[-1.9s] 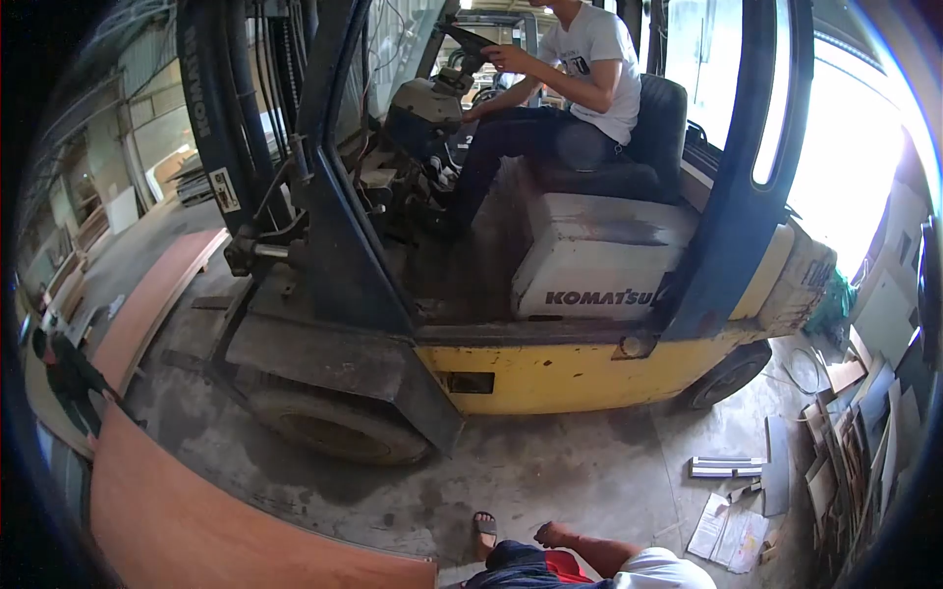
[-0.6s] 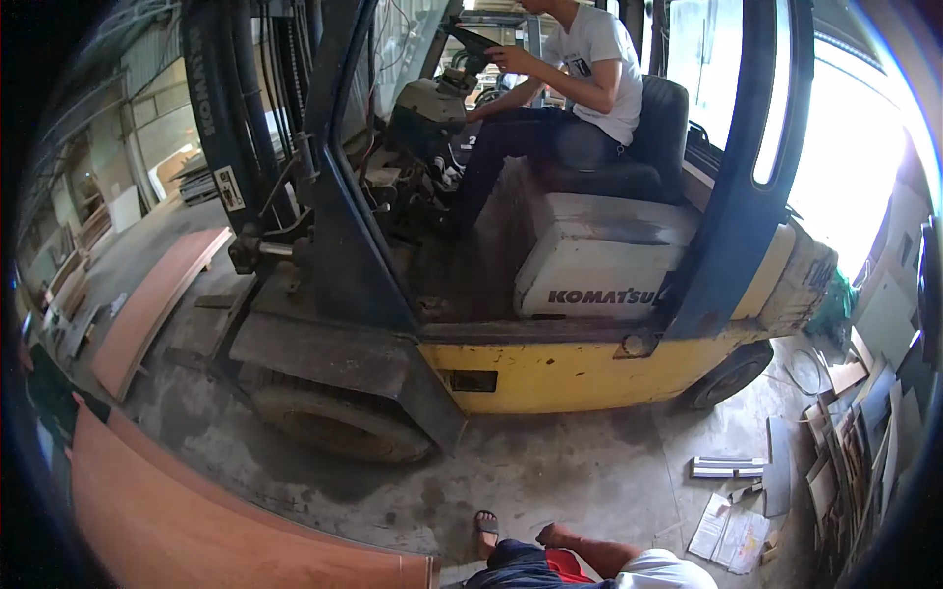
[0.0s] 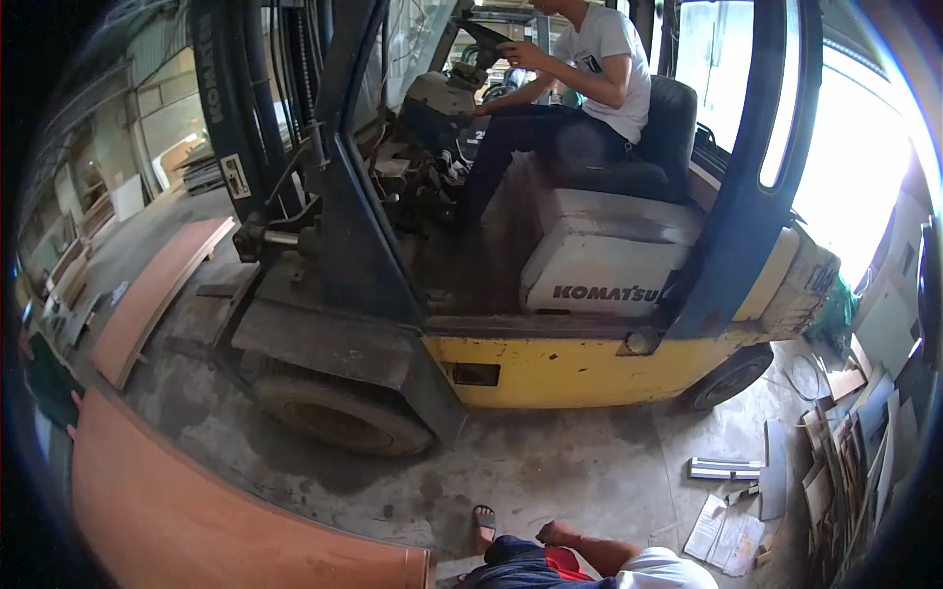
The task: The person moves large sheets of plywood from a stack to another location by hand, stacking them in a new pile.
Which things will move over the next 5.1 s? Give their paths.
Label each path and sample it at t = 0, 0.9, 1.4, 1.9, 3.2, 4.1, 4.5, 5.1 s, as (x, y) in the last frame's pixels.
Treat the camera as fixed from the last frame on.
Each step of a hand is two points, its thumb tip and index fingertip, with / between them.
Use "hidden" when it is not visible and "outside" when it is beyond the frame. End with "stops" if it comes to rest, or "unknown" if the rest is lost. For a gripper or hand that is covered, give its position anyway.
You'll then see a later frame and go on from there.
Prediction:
right hand: (544, 543)/(541, 539) (533, 547)/(538, 544) (525, 547)/(529, 546) (533, 548)/(533, 546) (523, 543)/(526, 542) (532, 552)/(532, 547) (540, 547)/(542, 546) (557, 527)/(558, 527)

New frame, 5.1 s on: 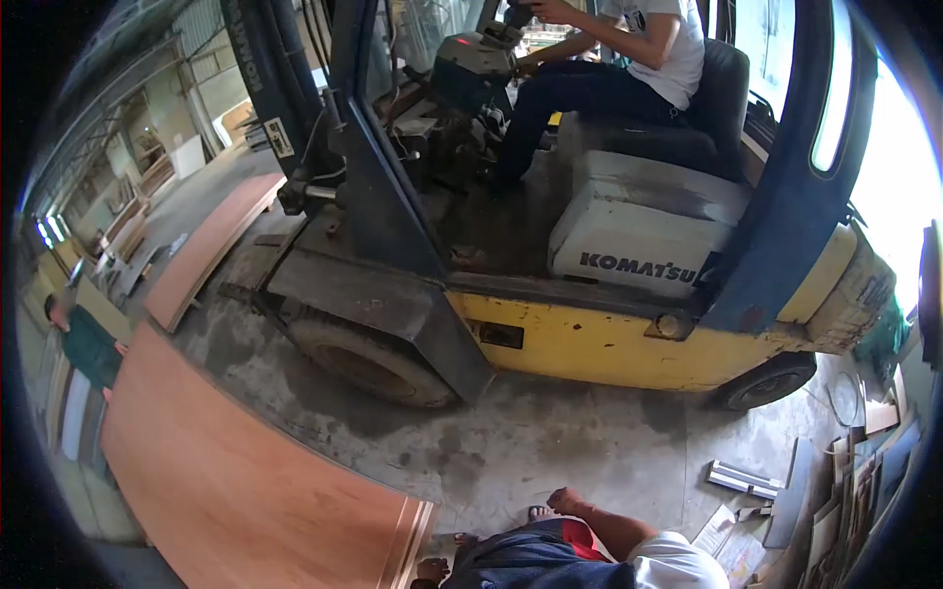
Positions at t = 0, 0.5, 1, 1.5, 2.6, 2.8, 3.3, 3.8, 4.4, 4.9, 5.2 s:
left hand: (447, 560)/(446, 564) (467, 561)/(465, 561) (465, 561)/(470, 561) (472, 573)/(469, 568) (453, 562)/(451, 563) (455, 563)/(453, 563) (457, 563)/(455, 563) (459, 557)/(458, 557) (458, 536)/(457, 538) stops
right hand: (545, 505)/(548, 505) (587, 517)/(585, 511) (581, 509)/(584, 510) (580, 508)/(583, 509) (562, 511)/(567, 511) (561, 511)/(566, 511) (564, 514)/(567, 512) (567, 514)/(566, 509) (572, 512)/(572, 507) (569, 504)/(574, 507) (569, 501)/(576, 503)

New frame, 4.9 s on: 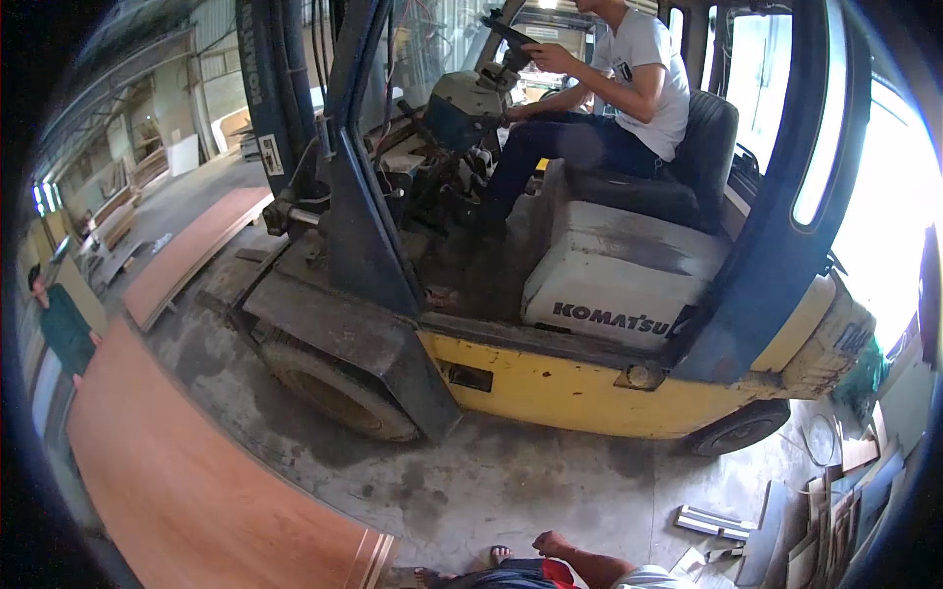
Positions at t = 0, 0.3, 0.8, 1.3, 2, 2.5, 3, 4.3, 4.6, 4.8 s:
left hand: (418, 569)/(418, 571) (418, 568)/(418, 571) (416, 569)/(418, 572) (416, 571)/(418, 575) (414, 578)/(418, 582) outside stops

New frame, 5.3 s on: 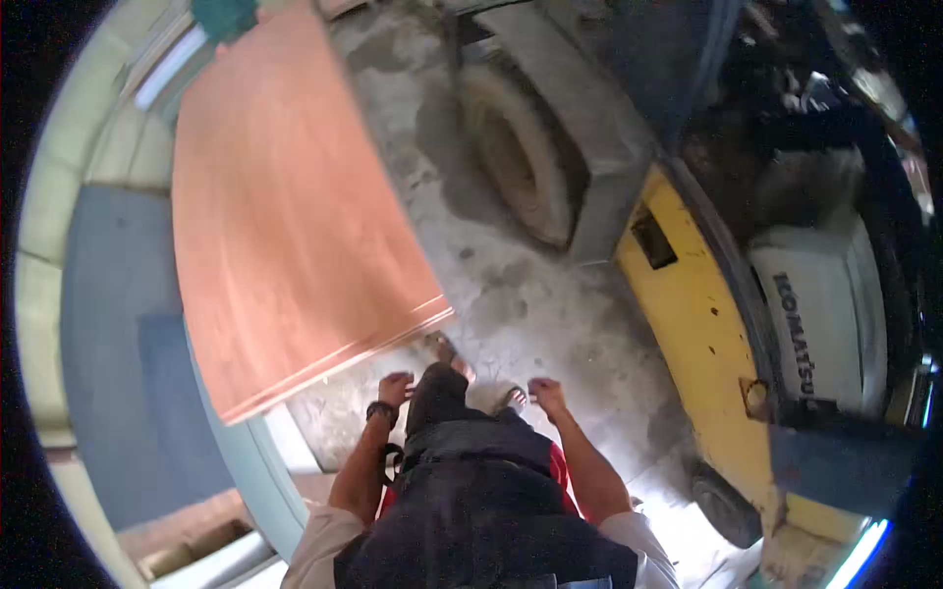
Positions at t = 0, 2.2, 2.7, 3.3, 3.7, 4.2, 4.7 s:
large reddish plywood sheet: (273, 199) (269, 91) (276, 47) outside outside outside outside
left hand: (408, 377)/(408, 375) (367, 264)/(373, 246) (276, 264)/(286, 261) (294, 241)/(305, 235) (291, 225)/(301, 217) (291, 156)/(300, 149) (290, 124)/(300, 120)
right hand: (529, 384)/(527, 385) (413, 167)/(420, 175) (405, 82)/(414, 95) (434, 34)/(437, 44) (422, 17)/(428, 28) outside outside

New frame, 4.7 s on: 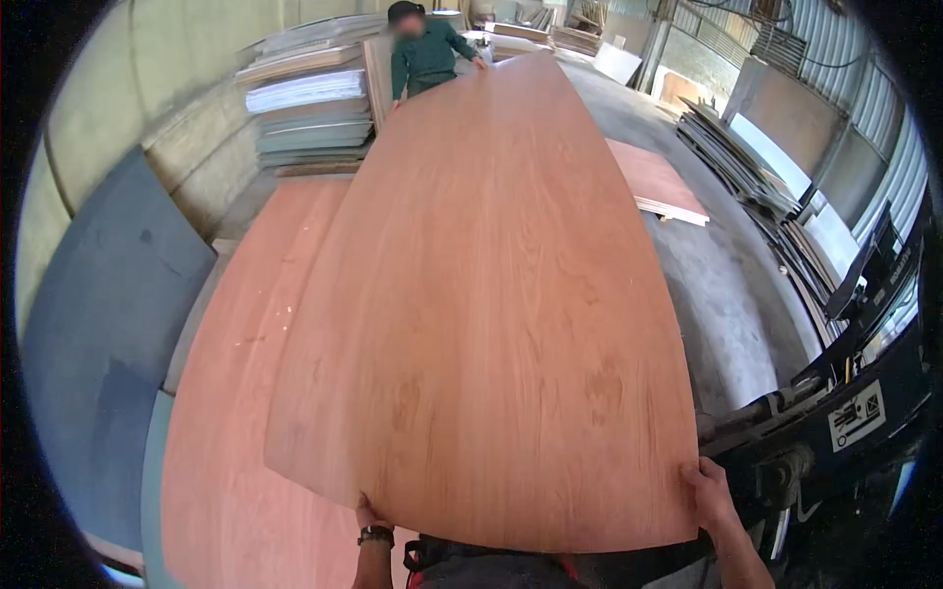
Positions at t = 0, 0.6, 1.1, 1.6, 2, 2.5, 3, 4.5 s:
large reddish plywood sheet: (480, 247) (490, 194) (504, 172) (498, 144) (490, 136) (505, 122) (511, 116) (541, 115)
left hand: (360, 490)/(376, 481) (355, 403)/(370, 395) (379, 341)/(392, 339) (394, 271)/(406, 270) (400, 238)/(410, 238) (425, 195)/(432, 199) (429, 179)/(435, 184) (442, 129)/(444, 137)
right hand: (687, 466)/(681, 468) (649, 365)/(642, 373) (631, 287)/(627, 302) (613, 260)/(612, 274) (595, 248)/(593, 258) (591, 213)/(588, 227) (581, 204)/(582, 219) (522, 170)/(517, 177)

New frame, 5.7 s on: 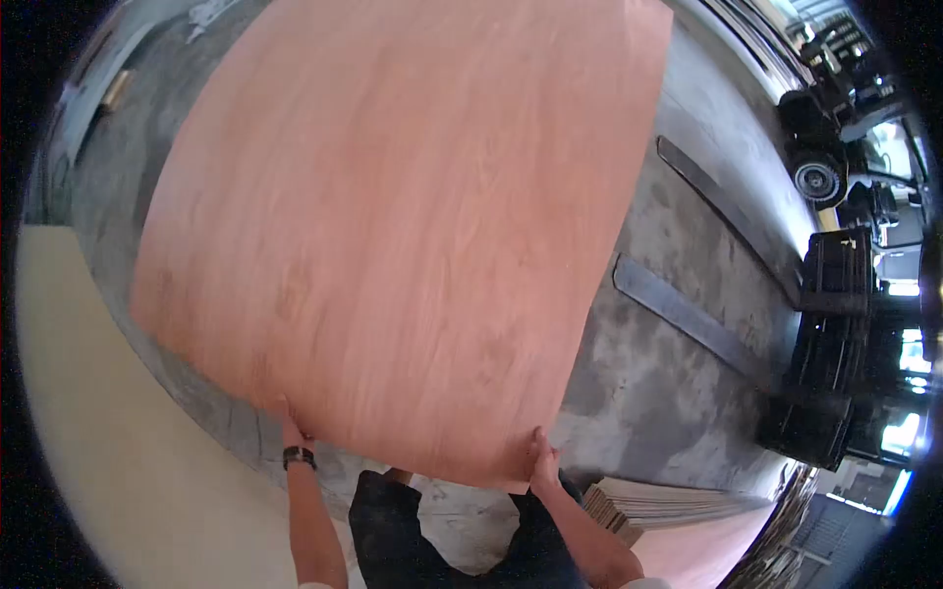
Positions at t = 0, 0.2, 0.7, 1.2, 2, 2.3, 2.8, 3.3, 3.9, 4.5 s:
large reddish plywood sheet: (405, 177) (507, 169) (690, 270) (687, 249) (730, 228) (821, 263) hidden hidden hidden hidden
left hand: (278, 394)/(294, 390) (295, 397)/(303, 394) (341, 410)/(353, 402) (360, 407)/(358, 410) (337, 413)/(339, 412) (355, 423)/(364, 427) (585, 488)/(556, 489) (728, 490)/(701, 498) (740, 473)/(723, 475) (727, 438)/(711, 442)
right hand: (543, 432)/(531, 439) (531, 447)/(526, 450) (498, 436)/(526, 426) (502, 438)/(527, 430) (502, 442)/(525, 437) (543, 474)/(566, 465) (648, 577)/(638, 576) outside (632, 581)/(628, 580) (622, 554)/(617, 553)

